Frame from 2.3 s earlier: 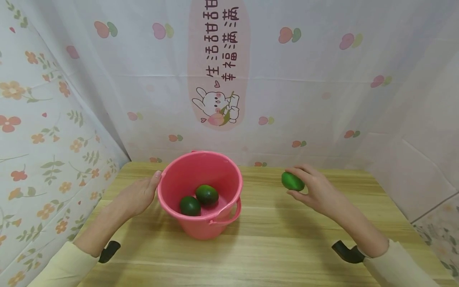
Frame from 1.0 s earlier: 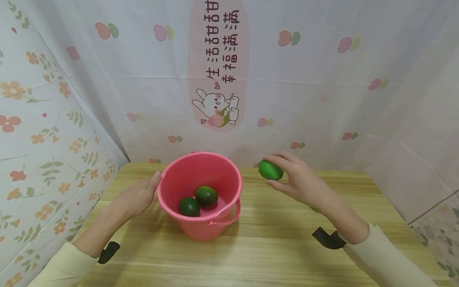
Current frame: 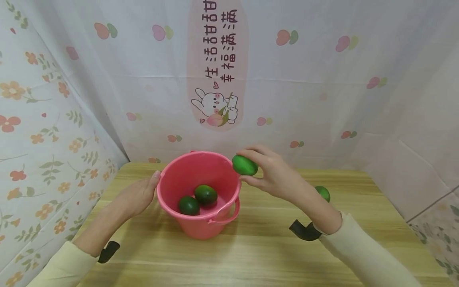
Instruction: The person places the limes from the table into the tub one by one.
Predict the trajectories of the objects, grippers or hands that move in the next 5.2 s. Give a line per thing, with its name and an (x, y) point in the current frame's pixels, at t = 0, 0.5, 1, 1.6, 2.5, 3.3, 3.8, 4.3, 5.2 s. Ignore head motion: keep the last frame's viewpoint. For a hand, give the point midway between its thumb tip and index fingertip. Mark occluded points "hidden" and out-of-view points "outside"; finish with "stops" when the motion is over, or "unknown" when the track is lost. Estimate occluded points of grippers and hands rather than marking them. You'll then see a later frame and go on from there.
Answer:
small bright green lime: (245, 165) (231, 166) (217, 170) (197, 214) hidden hidden hidden hidden hidden
right hand: (240, 169) (226, 170) (211, 175) (227, 170) (278, 172) (304, 180) (312, 187) (316, 192) (316, 195)

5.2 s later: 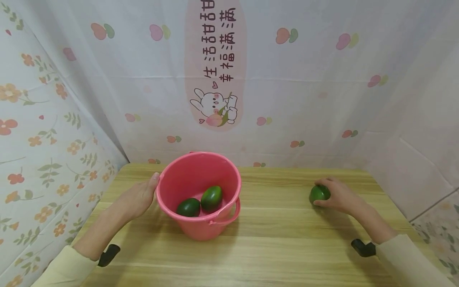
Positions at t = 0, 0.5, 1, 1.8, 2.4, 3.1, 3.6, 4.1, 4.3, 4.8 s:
large round green lime: (320, 195) (319, 195) (321, 191) (314, 186) (311, 183) (306, 181) (299, 178) (292, 177) (289, 177) (282, 174)
right hand: (317, 195) (317, 195) (318, 192) (312, 187) (309, 184) (304, 182) (297, 179) (290, 178) (287, 178) (280, 176)

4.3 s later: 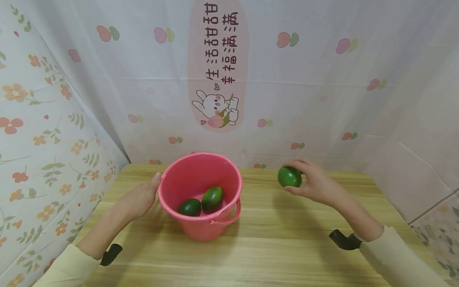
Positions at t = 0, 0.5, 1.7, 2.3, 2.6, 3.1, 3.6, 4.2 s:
large round green lime: (290, 177) (283, 174) (272, 164) (265, 162) (259, 161) (248, 162) (234, 166) (223, 170)
right hand: (287, 179) (280, 177) (270, 167) (262, 165) (257, 165) (244, 166) (229, 170) (218, 173)

